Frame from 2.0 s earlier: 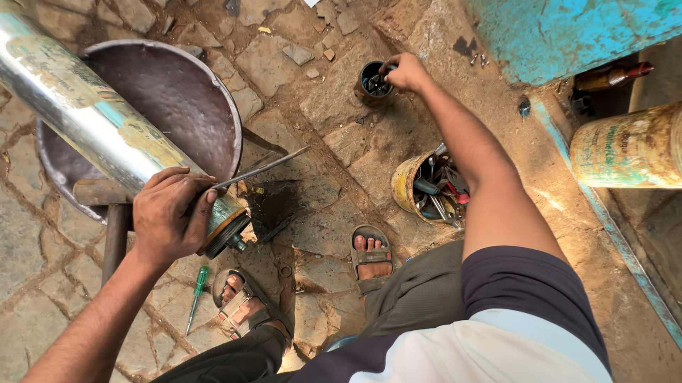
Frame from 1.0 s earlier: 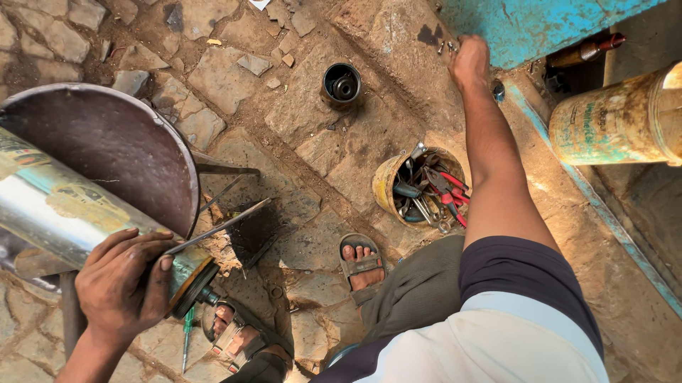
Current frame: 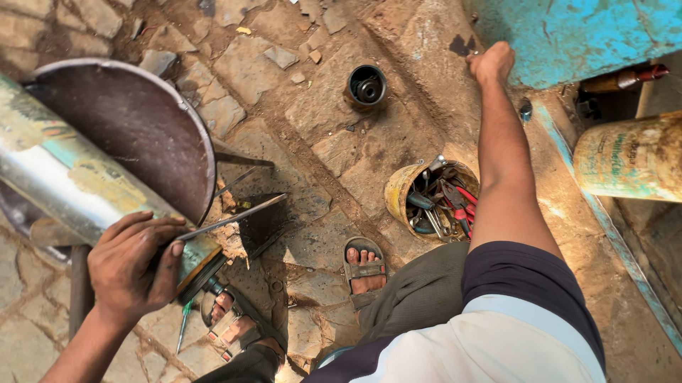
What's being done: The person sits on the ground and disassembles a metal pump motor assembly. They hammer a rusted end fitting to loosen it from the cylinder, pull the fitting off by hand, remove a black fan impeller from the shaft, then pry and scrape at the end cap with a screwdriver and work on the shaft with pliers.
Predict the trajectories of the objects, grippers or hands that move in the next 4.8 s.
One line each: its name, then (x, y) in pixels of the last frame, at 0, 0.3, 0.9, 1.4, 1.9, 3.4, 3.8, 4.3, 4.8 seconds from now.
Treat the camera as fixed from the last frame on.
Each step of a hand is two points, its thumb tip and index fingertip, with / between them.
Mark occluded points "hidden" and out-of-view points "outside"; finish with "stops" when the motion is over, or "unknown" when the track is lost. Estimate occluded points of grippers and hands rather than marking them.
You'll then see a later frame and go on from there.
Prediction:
long steel pump motor cylinder: (59, 176) (47, 168) outside (32, 269) (103, 259) (128, 267) (120, 268) (118, 262) (117, 257)
long thin metal file: (230, 219) (233, 213) (235, 214) (457, 210) (449, 218) hidden hidden hidden hidden
T-handle hex key with dark green grip: (421, 201) (421, 201) (421, 201) (421, 201) (421, 201) (272, 330) (256, 311) (260, 308) (261, 302)
bunch of small screws: (472, 57) (377, 66) hidden hidden hidden hidden hidden hidden hidden
left hand: (176, 235)/(181, 232) (180, 234)/(181, 230) (181, 245)/(176, 245) (193, 337)/(179, 268) (179, 313)/(191, 265) (190, 292)/(204, 261) (187, 293)/(202, 263) (191, 287)/(204, 258) (187, 287)/(206, 257)
right hand: (461, 47)/(483, 49) (370, 72)/(380, 64) (285, 160)/(280, 130) (478, 243)/(487, 237) (464, 219)/(468, 218) (263, 366)/(268, 360) (246, 335)/(237, 310) (247, 331)/(240, 309) (250, 323)/(244, 302)

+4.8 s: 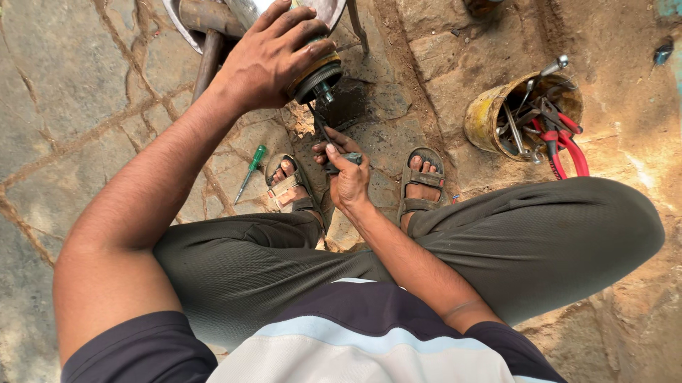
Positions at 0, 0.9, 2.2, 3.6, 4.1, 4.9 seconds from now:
long steel pump motor cylinder: (261, 13) (259, 4) outside outside outside outside
T-handle hex key with dark green grip: (332, 149) (338, 141) (430, 46) (436, 51) (412, 80) (414, 83)
left hand: (295, 82)/(331, 41) (309, 74)/(341, 40) outside (365, 10)/outside (361, 39)/outside (402, 76)/(384, 89)
right hand: (329, 147)/(327, 131) (360, 121)/(354, 154) (454, 4)/(448, 33) (457, 26)/(446, 45) (432, 74)/(407, 89) (426, 89)/(433, 59)

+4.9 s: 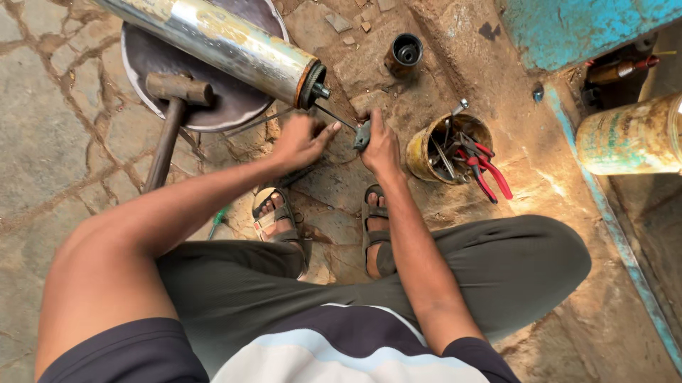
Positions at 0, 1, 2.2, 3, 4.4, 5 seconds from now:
T-handle hex key with dark green grip: (353, 129) (358, 122) (361, 121) (359, 125) (368, 131) (373, 160)
small metal bolt: hidden hidden hidden hidden (323, 94) (400, 77)
left hand: (338, 123)/(327, 135) (334, 90)/(338, 81) (335, 93)/(341, 86) (324, 96)/(338, 84) (355, 109)/(358, 99) (374, 123)/(379, 122)
right hand: (362, 132)/(363, 108) (387, 92)/(366, 123) (395, 92)/(382, 104) (384, 105)/(374, 118) (382, 94)/(381, 90) (399, 61)/(399, 65)

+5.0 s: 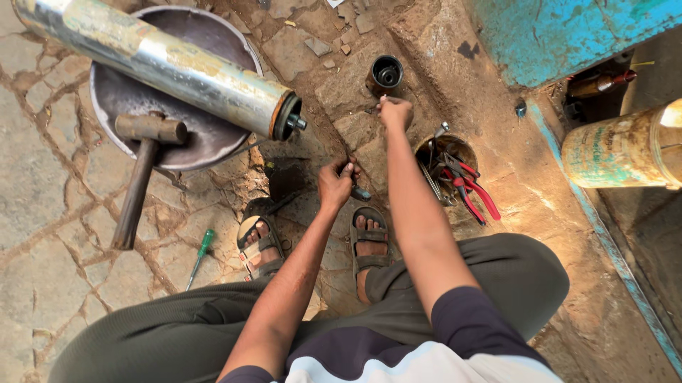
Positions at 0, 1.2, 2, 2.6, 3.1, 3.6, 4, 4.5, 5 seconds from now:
long steel pump motor cylinder: (160, 64) (160, 64) (153, 61) (147, 52) (142, 51) (142, 53) (142, 45) (143, 42) (142, 48)
T-handle hex key with dark green grip: (356, 189) (342, 145) (348, 126) (346, 121) (347, 115) (348, 111) (347, 109) (347, 106) (346, 114)
left hand: (355, 153)/(360, 150) (321, 109)/(322, 102) (260, 156)/(289, 75) (264, 133)/(280, 78) (265, 131)/(282, 72) (274, 132)/(280, 85) (274, 134)/(279, 83) (279, 128)/(279, 82) (280, 128)/(285, 79)
right hand: (378, 87)/(378, 90) (374, 124)/(355, 139) (354, 108)/(347, 108) (351, 94)/(349, 115) (353, 92)/(350, 112) (355, 76)/(353, 108) (359, 82)/(354, 104) (362, 72)/(360, 101) (371, 95)/(347, 93)

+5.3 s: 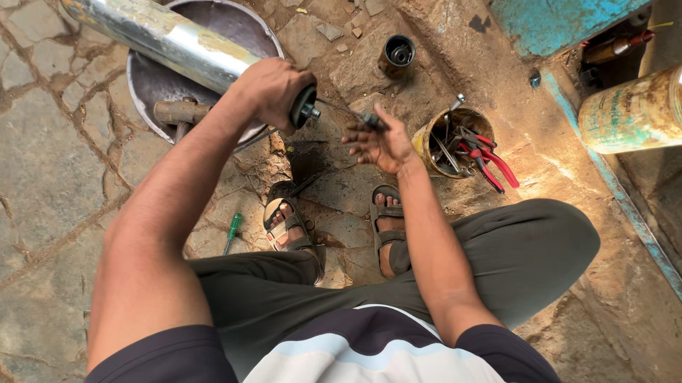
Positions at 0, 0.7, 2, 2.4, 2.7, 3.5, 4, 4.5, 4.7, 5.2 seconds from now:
long steel pump motor cylinder: (181, 48) (180, 57) (194, 77) stops
T-handle hex key with dark green grip: (358, 117) (355, 143) (345, 148) (349, 145) (350, 146) (350, 136) (348, 142) (354, 134) (350, 141) (351, 138)
left hand: (290, 122)/(305, 91) (320, 130)/(324, 79) (297, 124)/(317, 136) (313, 129)/(328, 129) (327, 128)/(332, 119) (331, 120)/(333, 108) (332, 119)/(330, 121) (327, 122)/(331, 112) (334, 118)/(329, 122) (331, 123)/(331, 103)
right hand: (375, 104)/(347, 127) (351, 150)/(352, 135) (338, 155)/(342, 143) (346, 148)/(344, 139) (349, 143)/(343, 142) (384, 124)/(374, 126) (365, 143)/(371, 128) (363, 135)/(361, 131) (363, 151)/(363, 124) (372, 130)/(367, 130)

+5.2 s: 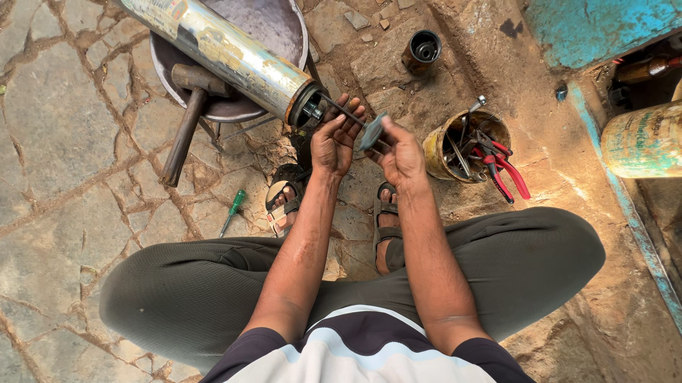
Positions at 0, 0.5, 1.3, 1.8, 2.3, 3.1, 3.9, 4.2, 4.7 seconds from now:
long steel pump motor cylinder: (215, 48) (215, 48) (215, 48) (215, 48) (215, 48) (215, 48) (215, 48) (215, 48) (195, 31)
T-handle hex key with dark green grip: (362, 126) (363, 124) (375, 154) (357, 159) (348, 163) (352, 165) (388, 128) (404, 67) (381, 140)
small metal bolt: hidden hidden hidden hidden (411, 84) (417, 85) (436, 44) hidden hidden
small metal bolt: hidden (320, 95) (372, 102) (413, 66) (423, 90) (419, 87) (438, 47) hidden hidden
left hand: (343, 106)/(347, 86) (344, 102)/(346, 94) (381, 129)/(388, 128) (366, 130)/(370, 131) (355, 137)/(359, 138) (359, 138)/(362, 140) (396, 105)/(396, 96) (423, 14)/(415, 9) (286, 136)/(305, 67)
right hand: (385, 119)/(380, 120) (403, 126)/(410, 106) (371, 105)/(371, 91) (417, 47)/(417, 45) (421, 78)/(424, 77) (413, 78)/(420, 76) (432, 48)/(435, 43) (389, 106)/(426, 58) (375, 134)/(381, 127)

